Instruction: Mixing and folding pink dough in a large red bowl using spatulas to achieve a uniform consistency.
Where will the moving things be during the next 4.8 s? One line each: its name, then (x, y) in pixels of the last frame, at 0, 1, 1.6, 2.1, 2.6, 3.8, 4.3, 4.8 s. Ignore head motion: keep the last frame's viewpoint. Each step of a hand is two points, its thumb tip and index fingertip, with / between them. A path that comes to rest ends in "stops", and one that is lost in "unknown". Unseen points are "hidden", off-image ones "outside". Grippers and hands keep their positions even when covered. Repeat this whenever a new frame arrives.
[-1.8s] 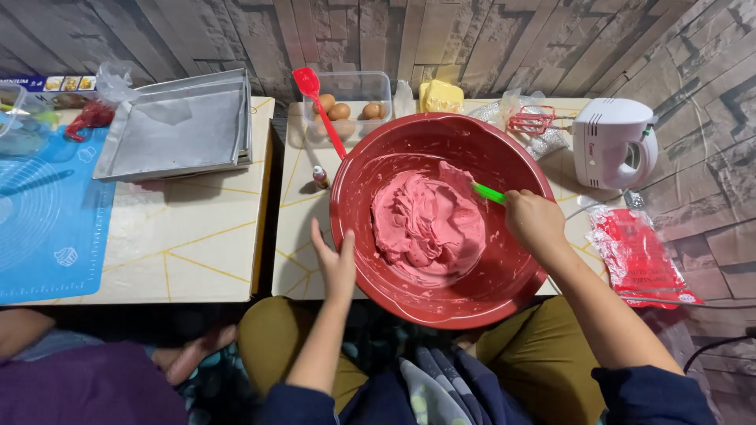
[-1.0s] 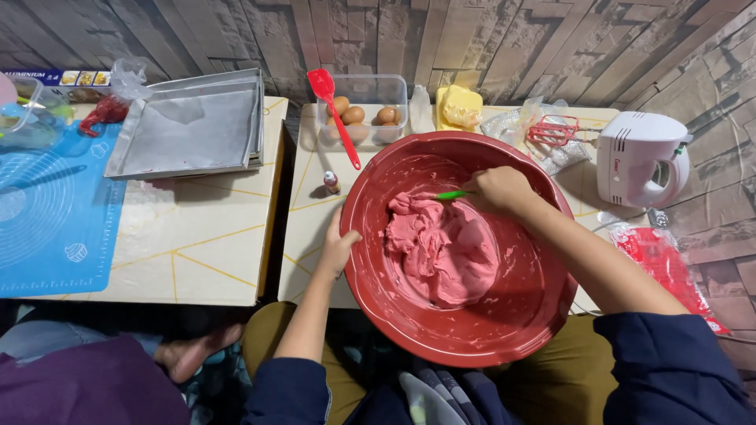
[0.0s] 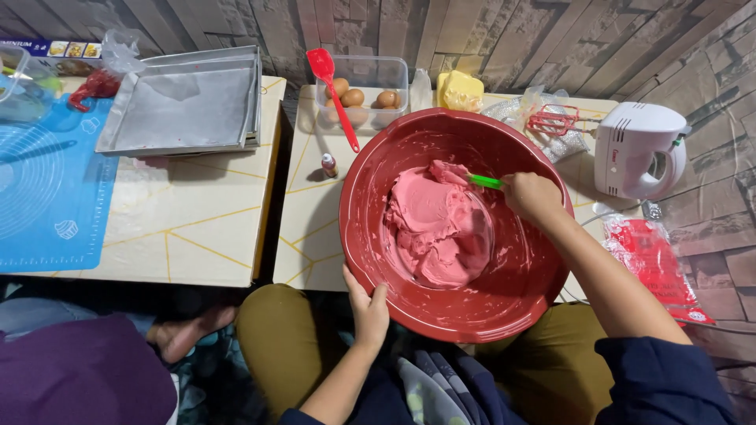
large red mixing bowl: (456, 226) (443, 225) (443, 224) (442, 223) (441, 223) (441, 223) (443, 222) (448, 223)
green-handled spatula: (480, 181) (502, 218) (473, 234) (486, 213) (481, 246) (505, 240) (470, 247) (493, 217)
left hand: (381, 284)/(347, 262) (356, 239)/(335, 213) (360, 248)/(339, 222) (358, 249)/(341, 223) (356, 249)/(342, 224) (347, 249)/(342, 228) (358, 251)/(345, 225) (360, 246)/(349, 218)
right hand: (507, 186)/(502, 185) (545, 236)/(537, 227) (495, 246)/(492, 248) (511, 234)/(505, 227) (517, 263)/(506, 251) (540, 252)/(530, 237) (495, 256)/(492, 248) (523, 241)/(516, 229)

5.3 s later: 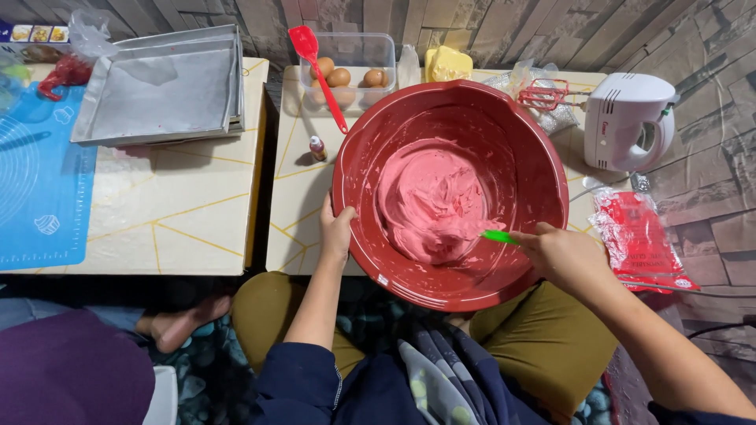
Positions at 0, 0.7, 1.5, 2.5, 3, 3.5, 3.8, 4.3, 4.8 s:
green-handled spatula: (495, 236) (478, 214) (503, 183) (456, 172) (425, 188) (512, 174) (458, 158) (422, 214) (509, 181)
pink dough: (432, 202) (432, 204) (433, 202) (437, 211) stops
left hand: (363, 214)/(347, 183) (361, 215)/(345, 183) (364, 215)/(329, 201) (353, 217)/(324, 190) (371, 240)/(341, 227) (366, 216)/(341, 199) stops
right hand: (529, 252)/(519, 240) (512, 241)/(503, 222) (540, 212)/(541, 203) (491, 177)/(480, 170) (449, 187)/(438, 184) (538, 191)/(535, 181) (492, 162)/(486, 160) (445, 218)/(438, 214) (544, 192)/(533, 180)

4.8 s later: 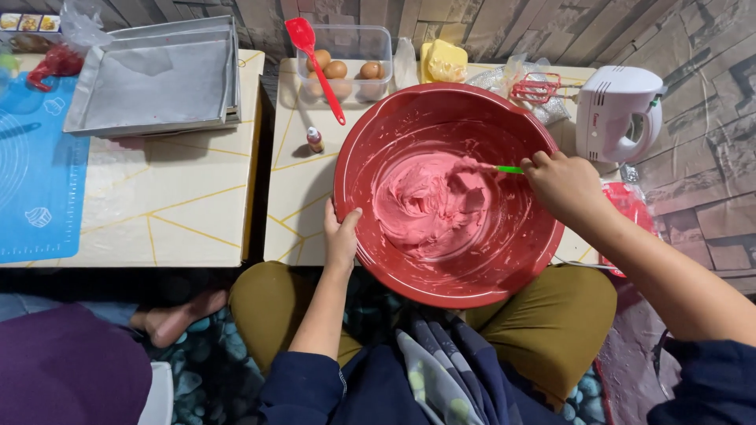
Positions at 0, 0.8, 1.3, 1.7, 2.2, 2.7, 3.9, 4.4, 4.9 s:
green-handled spatula: (506, 169) (452, 254) (487, 220) (464, 245) (474, 200) (503, 249) (500, 225) (472, 201) (499, 170)
right hand: (539, 179)/(529, 167) (472, 264)/(478, 264) (509, 232)/(518, 240) (480, 258)/(494, 257) (490, 223)/(500, 220) (523, 263)/(542, 271) (526, 241)/(531, 235) (482, 216)/(487, 208) (519, 199)/(526, 182)

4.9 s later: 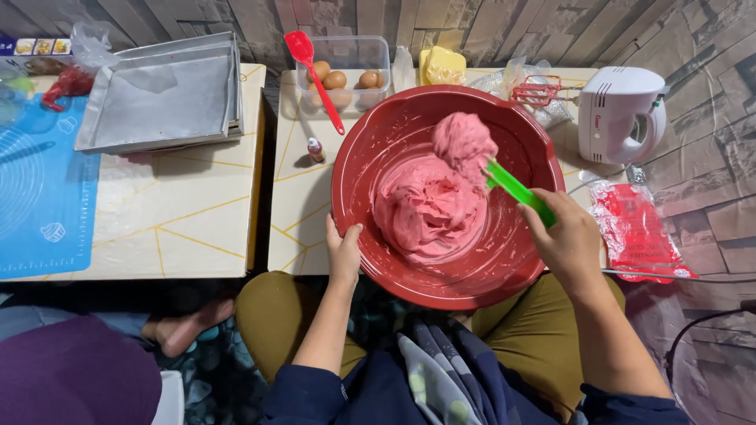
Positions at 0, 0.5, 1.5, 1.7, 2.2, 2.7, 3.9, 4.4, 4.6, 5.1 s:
green-handled spatula: (501, 178) (488, 194) (507, 181) (477, 191) (512, 183) (482, 207) (513, 194) (473, 163) (448, 164) (487, 193)
left hand: (371, 219)/(337, 204) (368, 222)/(337, 207) (368, 223)/(340, 204) (366, 222)/(339, 204) (369, 220)/(337, 204) (369, 223)/(342, 203) (370, 222)/(339, 205) (369, 220)/(339, 200) (364, 209)/(337, 188) (360, 208)/(337, 183)
right hand: (523, 207)/(529, 189) (518, 228)/(514, 203) (538, 208)/(529, 193) (502, 209)/(493, 202) (542, 203)/(541, 197) (502, 221)/(501, 234) (550, 228)/(538, 205) (495, 172)/(494, 165) (465, 169)/(469, 162) (510, 189)/(516, 189)

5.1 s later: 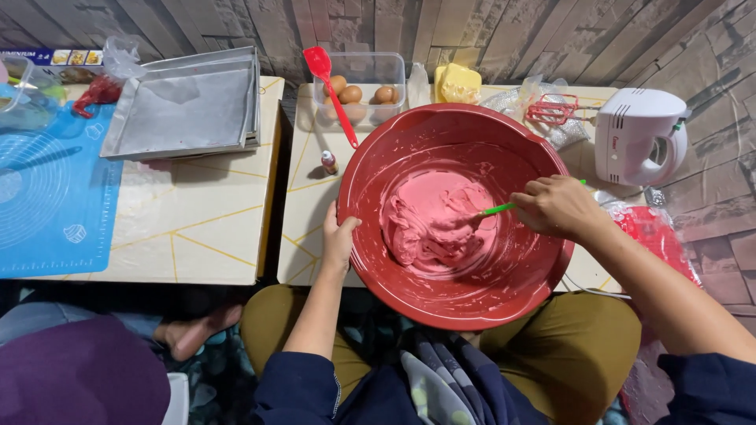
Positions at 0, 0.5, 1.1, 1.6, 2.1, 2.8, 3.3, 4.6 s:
large red mixing bowl: (457, 216) (457, 215) (460, 216) (458, 215) (456, 215) (456, 215) (450, 205) (450, 202)
green-handled spatula: (496, 209) (507, 185) (468, 207) (507, 169) (500, 225) (516, 211) (501, 239) (469, 266)
left hand: (368, 220)/(346, 194) (361, 219)/(342, 194) (365, 219)/(344, 194) (365, 221)/(344, 196) (365, 220)/(346, 196) (359, 221)/(353, 201) (365, 225)/(339, 203) (365, 236)/(336, 221)
right hand: (519, 206)/(526, 206) (529, 196)/(530, 190) (482, 205)/(484, 208) (535, 186)/(531, 172) (541, 240)/(517, 227) (544, 241)/(536, 220) (538, 261)/(527, 245) (495, 270)/(489, 272)

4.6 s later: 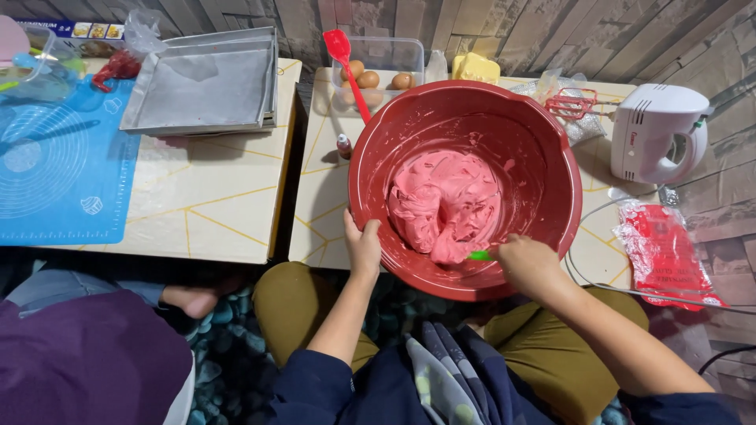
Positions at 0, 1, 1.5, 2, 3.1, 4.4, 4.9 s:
green-handled spatula: (480, 255) (494, 242) (466, 217) (523, 178) (493, 208) (488, 194) (464, 175)
left hand: (379, 219)/(350, 204) (393, 236)/(360, 227) (395, 235)/(359, 227) (388, 233)/(354, 224) (384, 228)/(349, 218) stops
right hand: (506, 260)/(499, 262) (528, 258)/(519, 253) (492, 233)/(488, 226) (543, 205)/(543, 206) (517, 229)/(511, 219) (515, 217)/(517, 218) (485, 186)/(486, 192)

